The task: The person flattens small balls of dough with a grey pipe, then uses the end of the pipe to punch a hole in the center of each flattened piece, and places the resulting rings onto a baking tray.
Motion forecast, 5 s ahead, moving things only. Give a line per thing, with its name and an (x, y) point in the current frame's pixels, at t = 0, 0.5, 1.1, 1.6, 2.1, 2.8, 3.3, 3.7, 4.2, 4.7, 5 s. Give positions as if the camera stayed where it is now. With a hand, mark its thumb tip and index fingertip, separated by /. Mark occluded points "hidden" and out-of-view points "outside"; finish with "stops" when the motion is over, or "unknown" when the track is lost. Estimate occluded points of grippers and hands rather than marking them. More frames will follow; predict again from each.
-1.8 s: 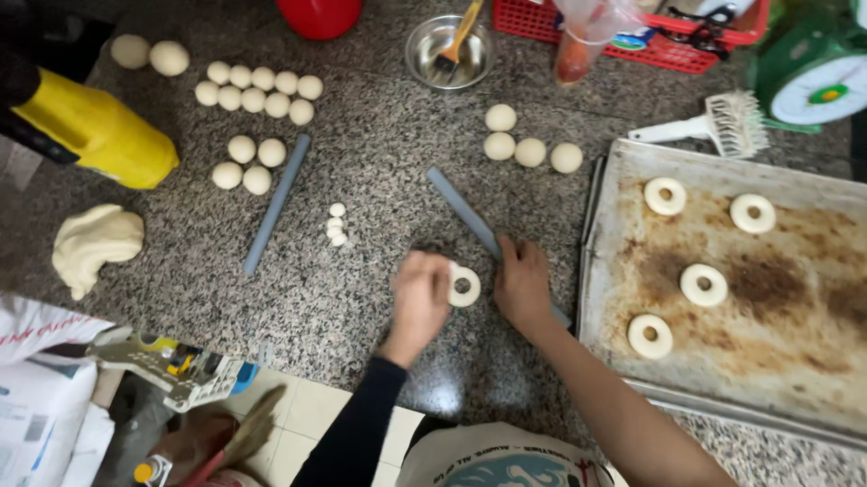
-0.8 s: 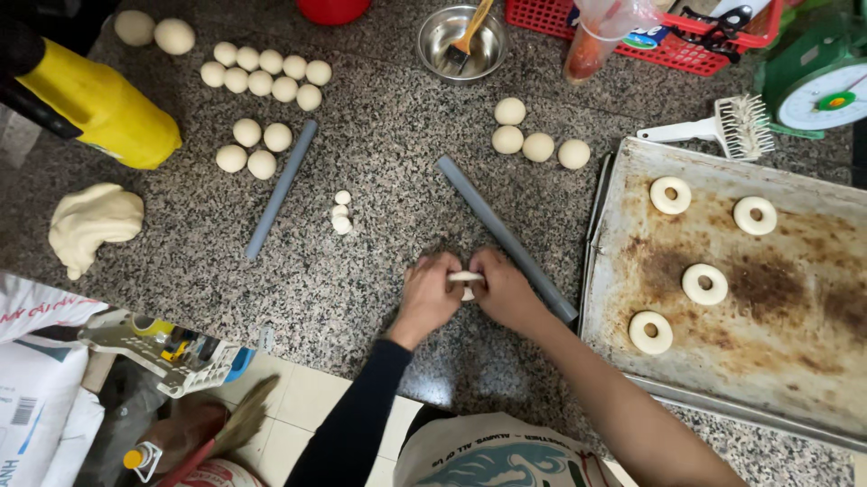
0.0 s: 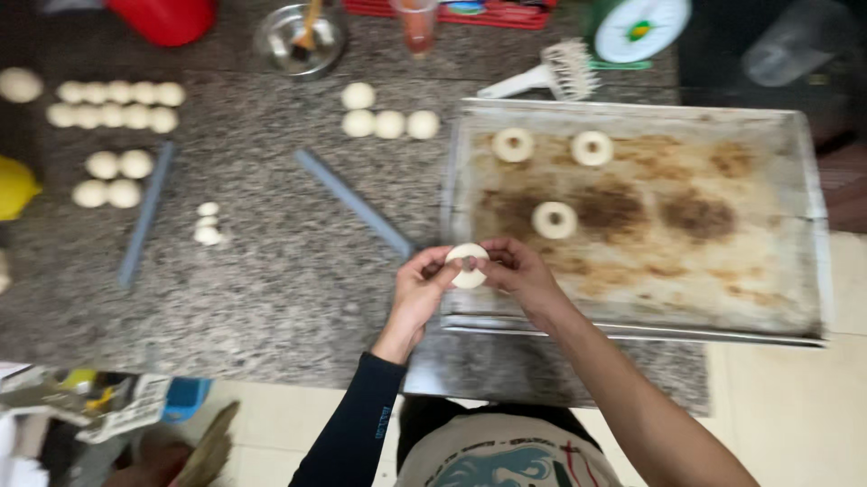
dough ring: (467, 265) (574, 289) (593, 275) (590, 277) stops
grey pipe: (363, 211) (363, 211) (363, 211) (363, 211) (363, 211) (363, 211) (363, 211) (330, 195) (339, 206) (341, 211) (343, 215)
piece of pale dough: (169, 93) (169, 93) (169, 93) (169, 93) (169, 93) (166, 86) (191, 103) (220, 218) (256, 231) (267, 241) (284, 256)
left hand: (458, 264)/(459, 254) (564, 285)/(558, 273) (583, 301)/(583, 276) (503, 297)/(500, 266) (176, 199)/(161, 177) (203, 99)/(204, 77) (178, 92)/(190, 87) (203, 173)/(217, 195) (232, 204)/(257, 215) (248, 208)/(277, 222) (282, 215)/(288, 238)
right hand: (482, 264)/(481, 249) (587, 290)/(584, 276) (615, 295)/(608, 279) (538, 249)/(538, 226) (254, 161)/(258, 137) (254, 135)/(262, 118) (287, 152)/(291, 135) (353, 220)/(361, 190) (358, 230)/(363, 199) stops

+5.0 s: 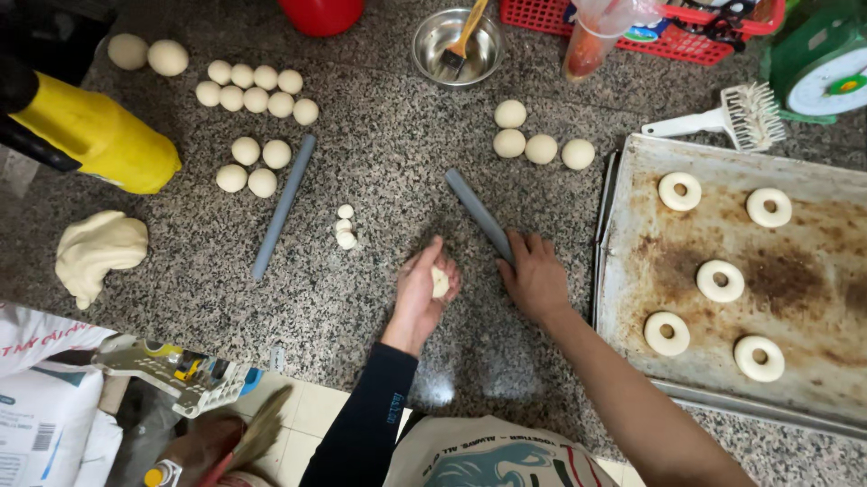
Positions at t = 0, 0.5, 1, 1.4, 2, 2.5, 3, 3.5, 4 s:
grey pipe: (504, 246) (509, 225) (518, 191) (503, 194) (465, 287) (467, 310) (492, 232) (464, 294) (463, 267)
piece of pale dough: (438, 281) (452, 284) (464, 286) (463, 285) (461, 282) (461, 285) (466, 294) (460, 281) (461, 281)
left hand: (438, 237)/(443, 262) (483, 275)/(469, 243) (496, 227)/(472, 200) (492, 238)/(476, 209) (450, 267)/(435, 239) (446, 321)/(443, 285) (469, 293)/(462, 282) (446, 299)/(438, 268) (447, 228)/(436, 196)
right hand: (500, 263)/(511, 229) (512, 251)/(528, 233) (521, 231)/(540, 213) (518, 218)/(525, 217) (479, 271)/(490, 247) (490, 316)/(486, 286) (506, 255)/(517, 234) (480, 300)/(483, 275) (479, 231)/(496, 200)

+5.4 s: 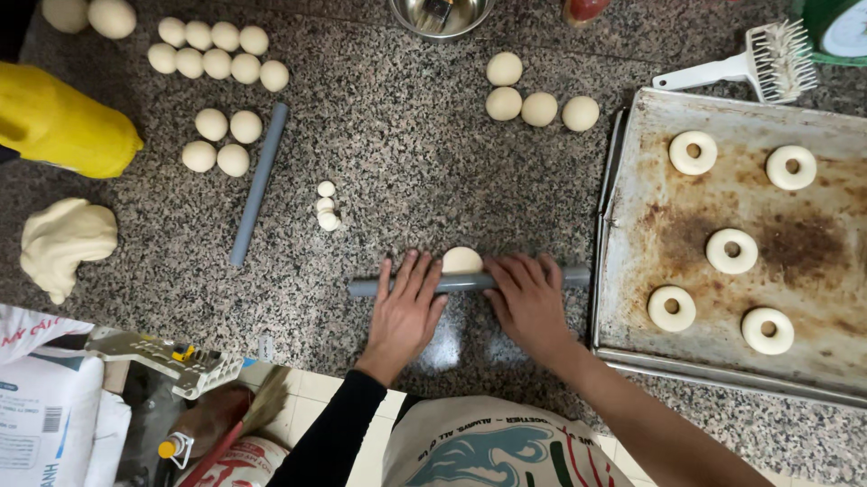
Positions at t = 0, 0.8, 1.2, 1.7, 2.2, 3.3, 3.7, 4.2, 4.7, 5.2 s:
grey pipe: (469, 281) (480, 276) (494, 216) (475, 255) (466, 247) (470, 258) (475, 304) (387, 276) (453, 270) (463, 266)
left hand: (444, 291)/(434, 257) (436, 303)/(437, 271) (469, 274)/(458, 257) (437, 272)/(430, 242) (444, 205)/(422, 166) (438, 230)/(413, 194) (438, 307)/(435, 275) (235, 211)/(281, 242) (489, 230)/(458, 277) (496, 224)/(468, 270)
right hand: (488, 291)/(489, 258) (511, 292)/(507, 266) (512, 242)/(521, 218) (492, 266)/(494, 243) (489, 207)/(499, 170) (488, 218)/(499, 183) (501, 314)/(504, 285) (378, 294)/(391, 266) (412, 254)/(430, 263) (424, 247)/(439, 258)

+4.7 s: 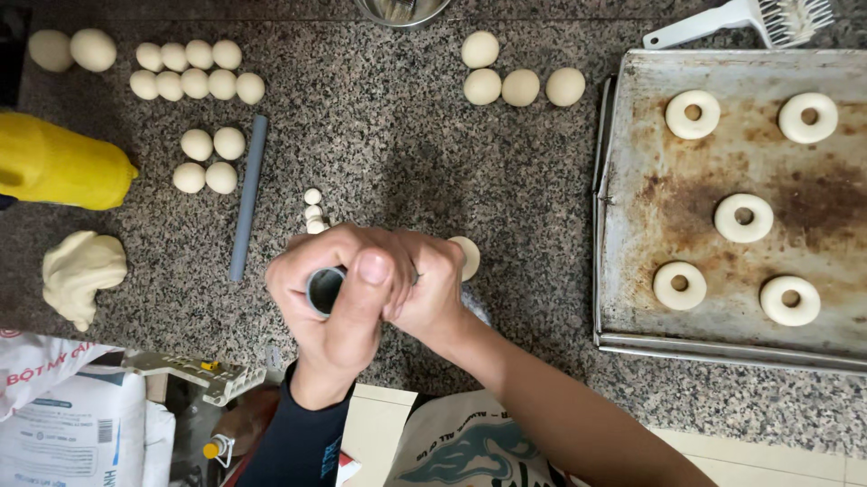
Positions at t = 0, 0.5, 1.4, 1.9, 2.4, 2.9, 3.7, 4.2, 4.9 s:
grey pipe: (386, 281) (403, 274) (408, 246) (415, 246) (532, 191) (468, 202) (479, 195) stops
piece of pale dough: (461, 258) (461, 258) (461, 258) (461, 258) (453, 255) (445, 251) (451, 245) (453, 248) (580, 260)
left hand: (377, 254)/(372, 297) (401, 240)/(389, 286) (402, 224)/(417, 265) (426, 212)/(435, 254) (439, 264)/(394, 230) (438, 261)/(443, 256) (419, 230)/(420, 221) (442, 263)/(442, 244) (574, 265)/(574, 248)
right hand: (356, 264)/(381, 269) (370, 254)/(392, 261) (380, 255)/(406, 261) (397, 253)/(406, 259) (470, 196)/(459, 214) (477, 214)/(484, 186) (459, 242)/(459, 219) (460, 261)/(461, 241) (597, 264)/(598, 236)

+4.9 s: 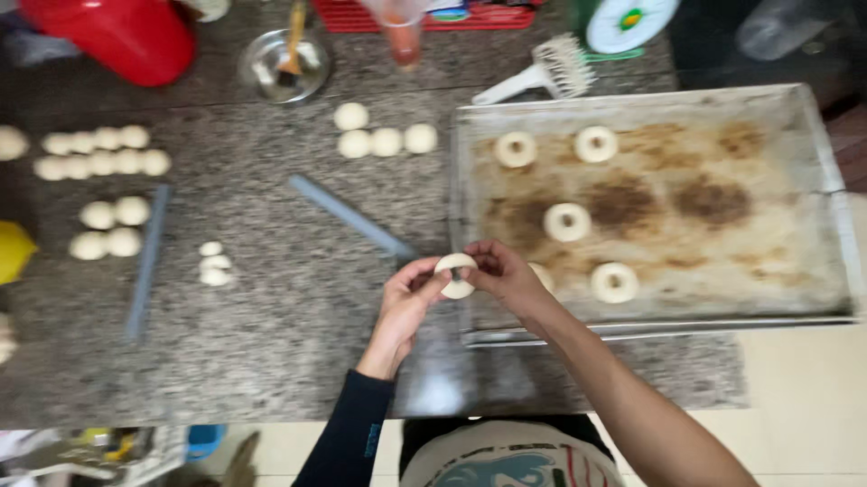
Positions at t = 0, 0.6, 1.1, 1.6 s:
piece of pale dough: (455, 275) (608, 238) (627, 215) (630, 222)
left hand: (446, 275)/(448, 265) (598, 230)/(590, 222) (616, 227)/(614, 199) (603, 269)/(596, 235)
right hand: (465, 272)/(465, 253) (622, 233)/(616, 224) (650, 230)/(643, 209) (636, 235)/(631, 216)

